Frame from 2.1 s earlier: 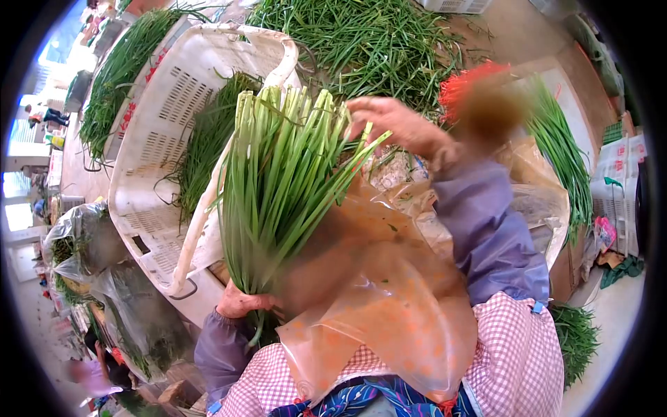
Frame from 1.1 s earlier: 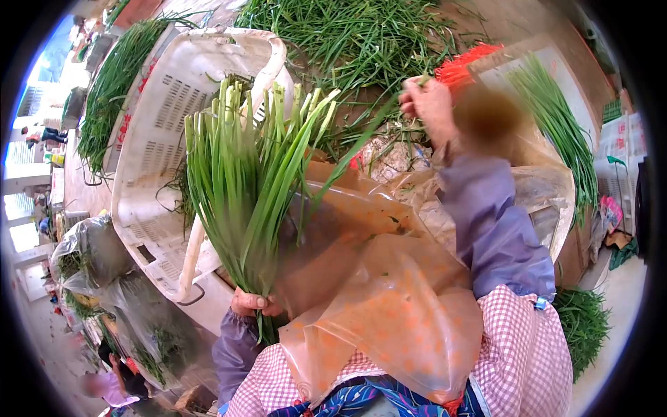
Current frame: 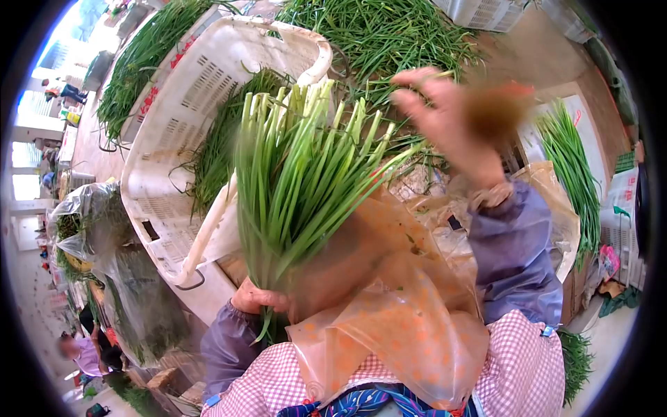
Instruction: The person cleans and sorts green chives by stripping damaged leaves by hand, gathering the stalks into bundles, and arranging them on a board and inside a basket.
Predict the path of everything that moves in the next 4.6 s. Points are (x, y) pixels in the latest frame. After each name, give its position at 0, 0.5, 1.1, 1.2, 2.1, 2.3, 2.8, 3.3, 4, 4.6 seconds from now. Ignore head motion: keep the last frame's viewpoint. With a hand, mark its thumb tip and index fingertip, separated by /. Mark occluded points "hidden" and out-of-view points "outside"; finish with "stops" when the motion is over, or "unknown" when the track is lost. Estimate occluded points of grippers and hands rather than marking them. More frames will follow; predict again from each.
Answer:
bunch of green chives: (295, 188) (298, 186) (300, 190) (295, 193) (294, 194) (301, 193) (290, 176) (307, 146) (304, 155) (313, 153)
single chive stalk: hidden hidden hidden hidden (353, 162) (381, 142) (453, 133) (386, 183) (397, 192) (540, 130)
left hand: (285, 299)/(291, 279) (285, 300)/(291, 274) (285, 305)/(293, 274) (286, 305)/(293, 276) (281, 304)/(290, 276) (281, 301)/(293, 269) (274, 294)/(285, 272) (346, 211)/(349, 182) (346, 205)/(347, 191) (338, 213)/(334, 189)
right hand: (394, 98)/(402, 81) (400, 86)/(407, 84) (344, 154)/(346, 149) (350, 143)/(350, 139) (354, 131)/(358, 137) (415, 82)/(410, 89) (532, 70)/(526, 73) (425, 94)/(397, 115) (415, 185)/(414, 177) (593, 96)/(586, 92)

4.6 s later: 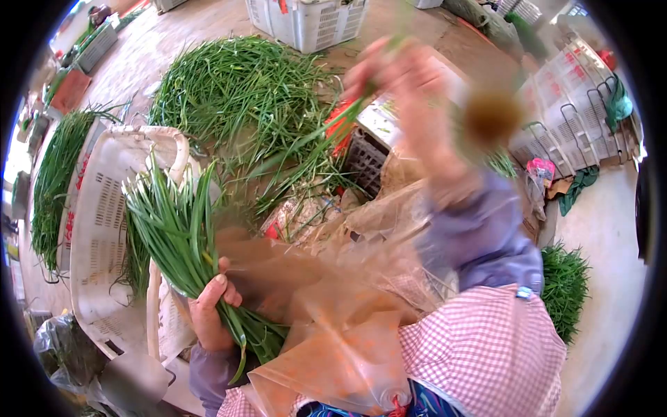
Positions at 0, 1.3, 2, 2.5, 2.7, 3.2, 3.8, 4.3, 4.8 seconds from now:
bunch of green chives: (185, 240) (204, 222) (372, 72) (433, 69) (436, 78) (431, 84) stops
left hand: (221, 278)/(215, 260) (246, 308)/(241, 292) (376, 103)/(373, 96) (443, 94)/(440, 85) (450, 101)/(444, 90) (440, 115)/(437, 101) stops
right hand: (368, 59)/(361, 62) (420, 276)/(402, 259) (490, 138)/(488, 137) (478, 132)/(480, 135) (479, 132)/(480, 133) (476, 127)/(475, 132) (490, 175)/(494, 177) (485, 155)/(485, 151) (479, 155)/(479, 148)

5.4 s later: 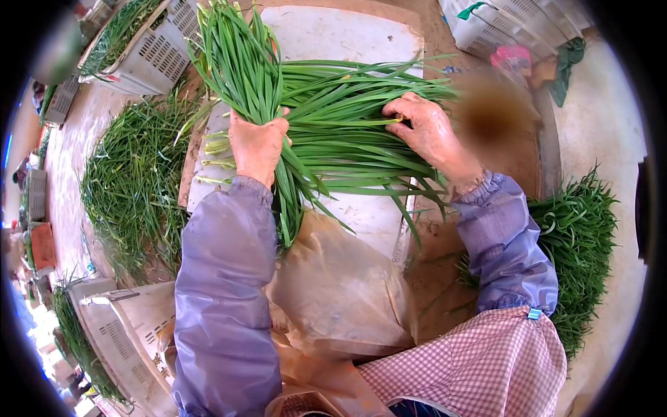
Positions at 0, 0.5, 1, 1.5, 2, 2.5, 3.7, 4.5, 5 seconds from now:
bunch of green chives: (246, 81) (248, 78) (246, 76) (246, 77) (245, 76) (242, 78) (244, 77) (254, 75) (71, 141)
left hand: (283, 121)/(259, 95) (284, 123)/(262, 95) (283, 124)/(259, 95) (283, 123)/(259, 96) (282, 124)/(262, 100) (281, 127)/(262, 101) (283, 128)/(265, 106) (286, 128)/(266, 103) (103, 179)/(115, 133)
right hand: (391, 128)/(391, 115) (389, 129)/(394, 120) (371, 128)/(374, 134) (365, 114)/(378, 136) (387, 80)/(378, 83) (372, 72)/(364, 73) (343, 98)/(347, 92) (437, 88)/(438, 102) (317, 290)/(301, 276)

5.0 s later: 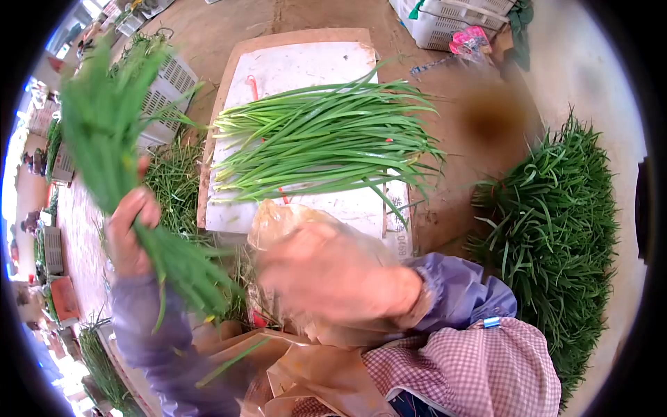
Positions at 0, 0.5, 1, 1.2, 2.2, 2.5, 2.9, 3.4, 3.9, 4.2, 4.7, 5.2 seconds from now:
bunch of green chives: (113, 167) (158, 183) (256, 126) (257, 127) (125, 303) (166, 385) (236, 395) (238, 399) (241, 404) (236, 399) (239, 395) (247, 407)
left hand: (141, 192)/(145, 163) (193, 222)/(180, 192) (283, 165)/(273, 144) (285, 165)/(277, 146) (174, 393)/(163, 365) outside outside outside outside outside outside outside
right hand: (309, 252)/(293, 239) (419, 165)/(417, 155) (410, 175)/(412, 174) (406, 172)/(406, 180) (148, 333)/(159, 349) (137, 323)/(137, 340) (157, 308)/(162, 314) (178, 348)/(180, 346) (219, 401)/(207, 399) (199, 388)/(199, 389) (191, 357)/(177, 347) (199, 406)/(193, 405)

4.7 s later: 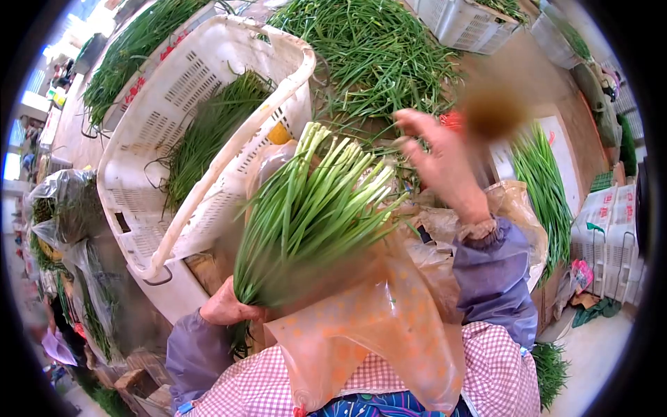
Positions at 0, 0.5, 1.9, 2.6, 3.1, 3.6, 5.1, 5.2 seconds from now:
bunch of green chives: (302, 217) (302, 238) (316, 244) (327, 235) (322, 242) (316, 184) (311, 209) (311, 204)
left hand: (267, 314)/(269, 300) (272, 311)/(279, 277) (273, 308)/(277, 259) (276, 310)/(276, 255) (277, 311)/(277, 260) (256, 255)/(248, 212) (266, 264)/(282, 233) (266, 263)/(279, 232)
right hand: (402, 146)/(404, 124) (333, 178)/(329, 166) (384, 232)/(368, 217) (400, 188)/(403, 176) (370, 220)/(376, 216) (472, 180)/(463, 176) (334, 183)/(348, 176) (345, 173)/(351, 172)

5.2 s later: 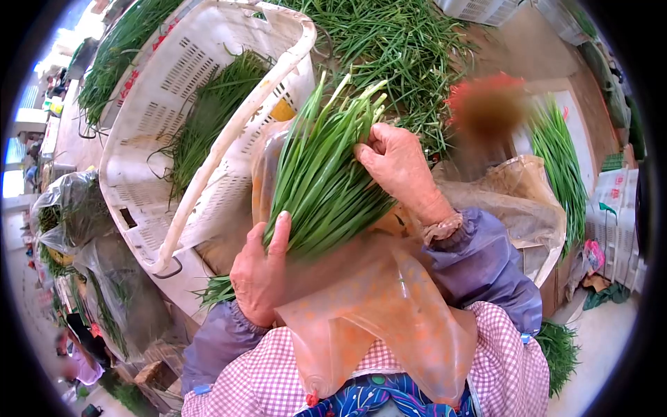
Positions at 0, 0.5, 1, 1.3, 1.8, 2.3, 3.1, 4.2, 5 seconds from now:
bunch of green chives: (321, 182) (339, 179) (334, 189) (319, 192) (342, 183) (340, 184) (341, 187) (344, 185) (342, 169)
left hand: (275, 249)/(287, 215) (267, 260)/(279, 212) (267, 251)/(276, 209) (273, 259)/(278, 207) (271, 247)/(273, 207) (268, 248)/(274, 209) (293, 256)/(275, 210) (303, 257)/(282, 211) (279, 256)/(279, 208)
right hand: (356, 148)/(363, 147) (451, 115)/(454, 106) (426, 95)/(420, 93) (337, 209)/(332, 193) (497, 98)/(494, 95) (387, 144)/(392, 134) (399, 146)/(401, 139) (538, 21)/(511, 4) (401, 253)/(406, 244)

